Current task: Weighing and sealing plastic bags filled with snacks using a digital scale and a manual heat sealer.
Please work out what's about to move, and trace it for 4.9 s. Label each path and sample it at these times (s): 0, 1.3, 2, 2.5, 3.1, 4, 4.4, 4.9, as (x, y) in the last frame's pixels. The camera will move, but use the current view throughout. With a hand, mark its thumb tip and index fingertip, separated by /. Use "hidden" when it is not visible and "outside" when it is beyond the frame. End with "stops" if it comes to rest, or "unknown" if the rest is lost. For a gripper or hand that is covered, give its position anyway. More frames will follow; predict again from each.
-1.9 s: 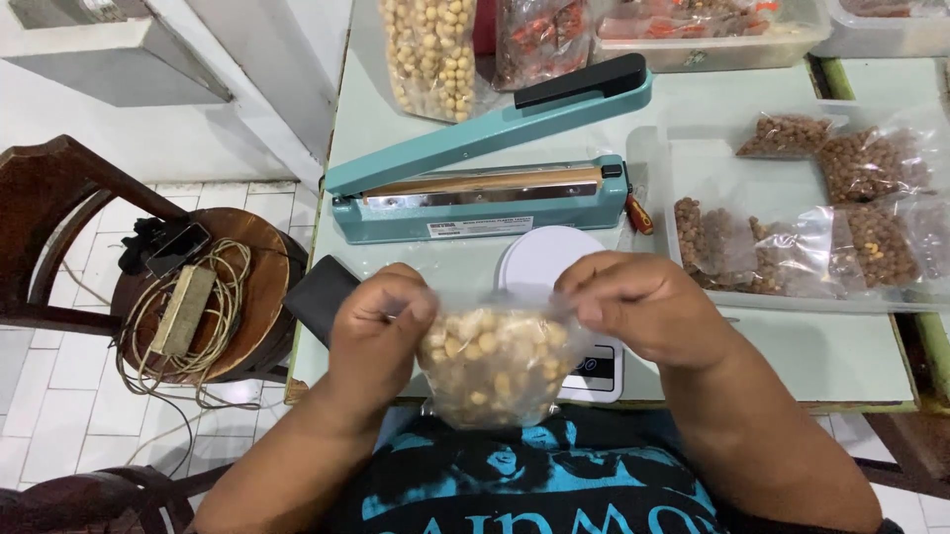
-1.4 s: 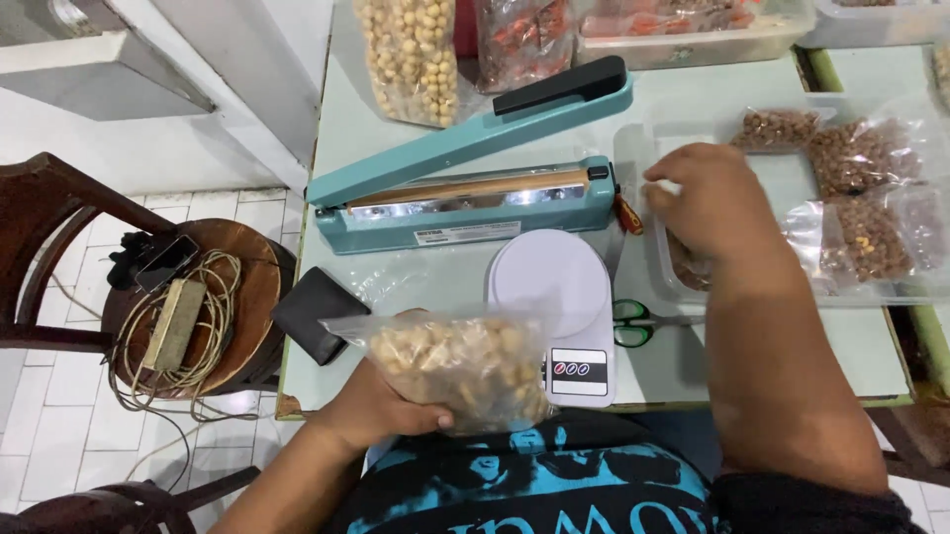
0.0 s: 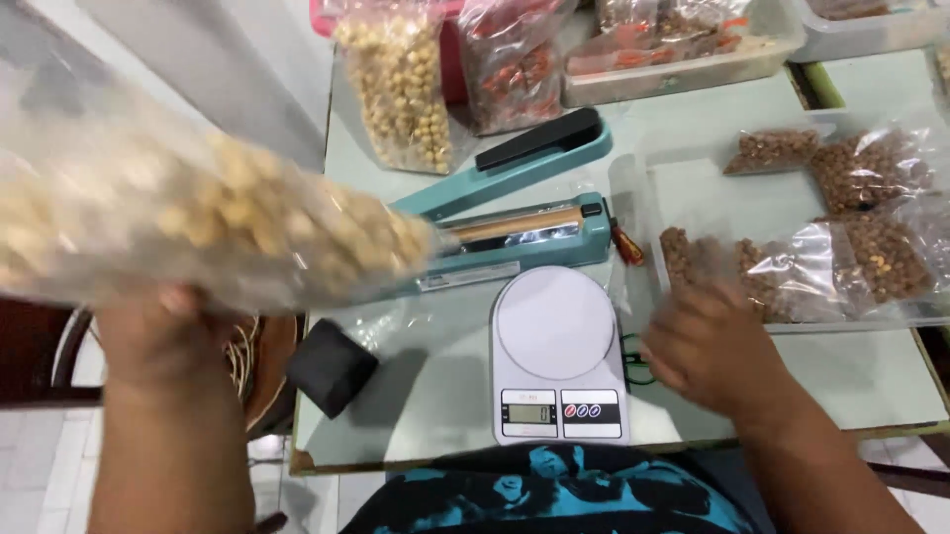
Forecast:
large bag of pale round snacks: (223, 223) (392, 117) (395, 132) stops
small bag of brown snacks: (775, 150) (775, 150) (775, 150) (775, 150) (761, 173) (747, 148) (550, 306) (513, 273)
left hand: (233, 252)/(198, 170) (377, 127)/(345, 112) (374, 399)/(351, 391) (383, 402)/(372, 388) (381, 401)/(374, 392) (386, 396)/(380, 392) (512, 349)/(527, 281) (503, 281)/(499, 283)
right hand: (644, 353)/(650, 339) (713, 389)/(713, 371) (706, 297)/(739, 274) (754, 272)/(761, 287) (768, 199)/(788, 172) (793, 129)/(792, 126) (569, 280)/(561, 275) (496, 220)/(510, 222)

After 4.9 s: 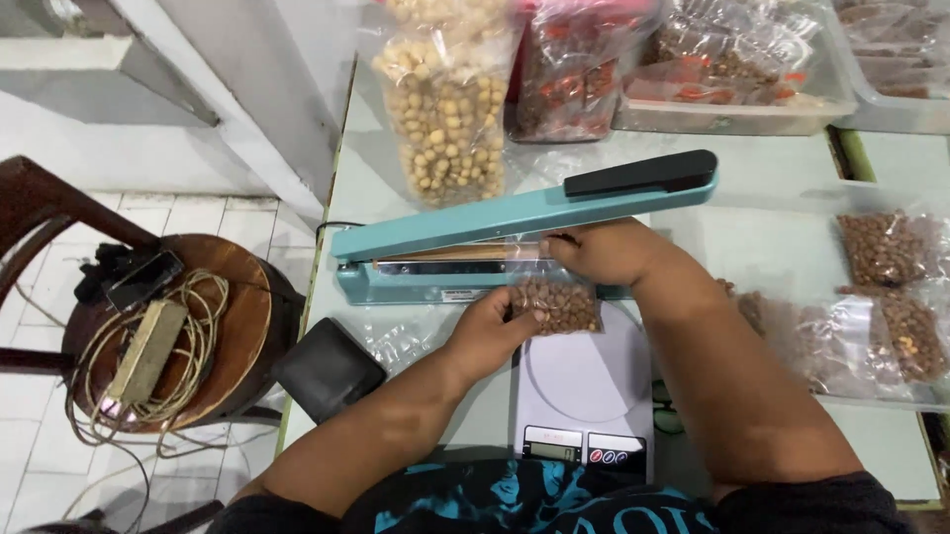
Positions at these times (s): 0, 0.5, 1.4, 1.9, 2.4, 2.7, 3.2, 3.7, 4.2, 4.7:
left hand: (547, 310)/(538, 310) (537, 301)/(536, 309) (531, 300)/(531, 309) (529, 301)/(529, 304) (528, 299)/(526, 300) stops
right hand: (547, 242)/(555, 244) (537, 233)/(554, 232) (569, 203)/(561, 202) (621, 219)/(648, 158) (605, 248)/(648, 234) (599, 250)/(632, 229) (590, 261)/(609, 233) stops

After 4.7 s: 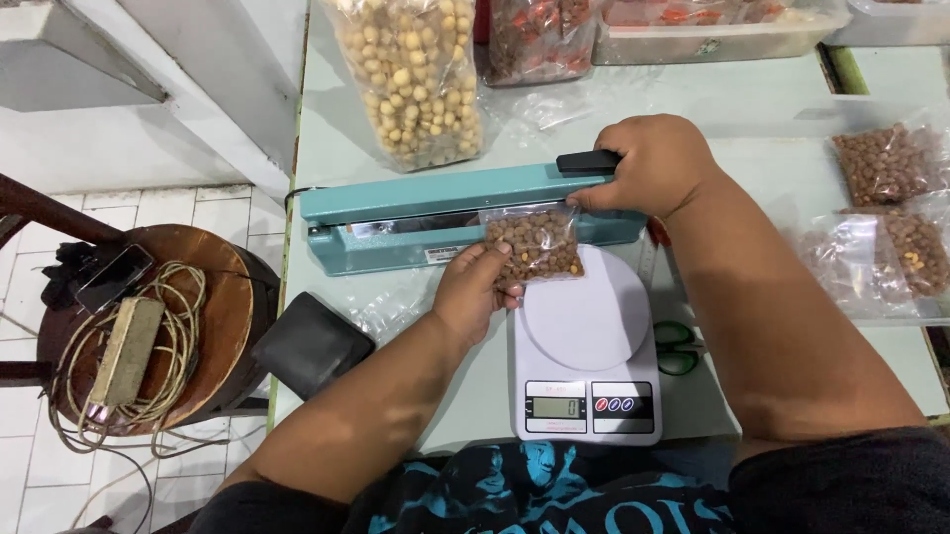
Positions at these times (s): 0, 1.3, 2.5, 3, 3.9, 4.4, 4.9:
right hand: (579, 196)/(599, 164) (579, 145)/(597, 154) (579, 151)/(603, 149) (583, 153)/(612, 150) (679, 54)/(679, 49) (617, 161)/(597, 156) (568, 184)/(573, 174)

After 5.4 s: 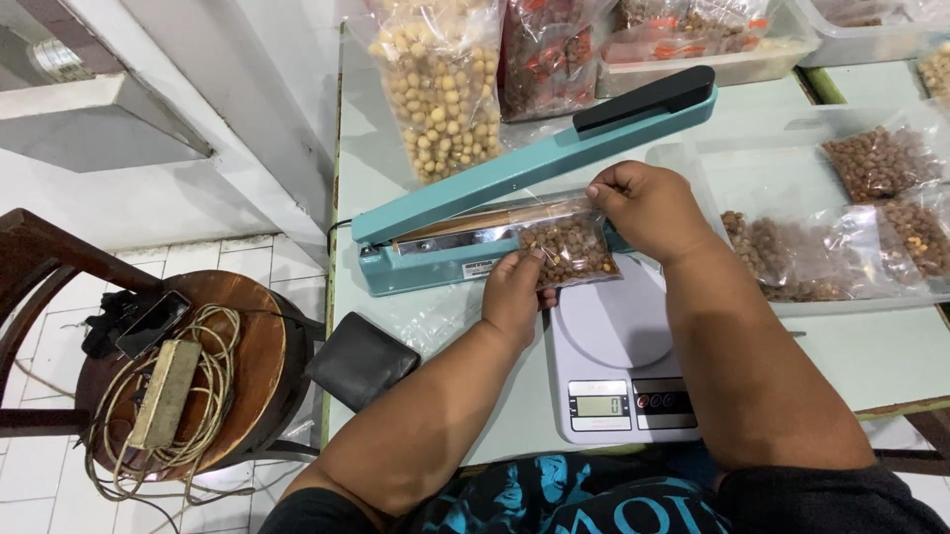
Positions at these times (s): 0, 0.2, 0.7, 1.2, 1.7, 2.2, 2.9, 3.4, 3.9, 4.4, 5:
small bag of brown snacks: (566, 248) (566, 248) (589, 290) (601, 305) (602, 316) (599, 327) (765, 187) (652, 185) (562, 183) stops
small bag of brown snacks: (738, 236) (738, 236) (738, 236) (738, 236) (738, 236) (738, 236) (738, 236) (738, 236) (738, 236) (778, 246) (740, 116)
left hand: (543, 251)/(547, 262) (541, 253)/(544, 263) (579, 281)/(569, 275) (593, 297)/(578, 259) (588, 306)/(592, 303) (589, 299)/(556, 266) (584, 283)/(581, 269) stops
right hand: (595, 189)/(595, 188) (600, 184)/(597, 185) (639, 245)/(631, 249) (637, 293)/(644, 295) (610, 286)/(622, 295) (612, 348)/(608, 320) (859, 131)/(863, 146) (653, 114)/(650, 118) (713, 173)/(726, 171) (747, 248)/(826, 221) (775, 113)/(775, 125)

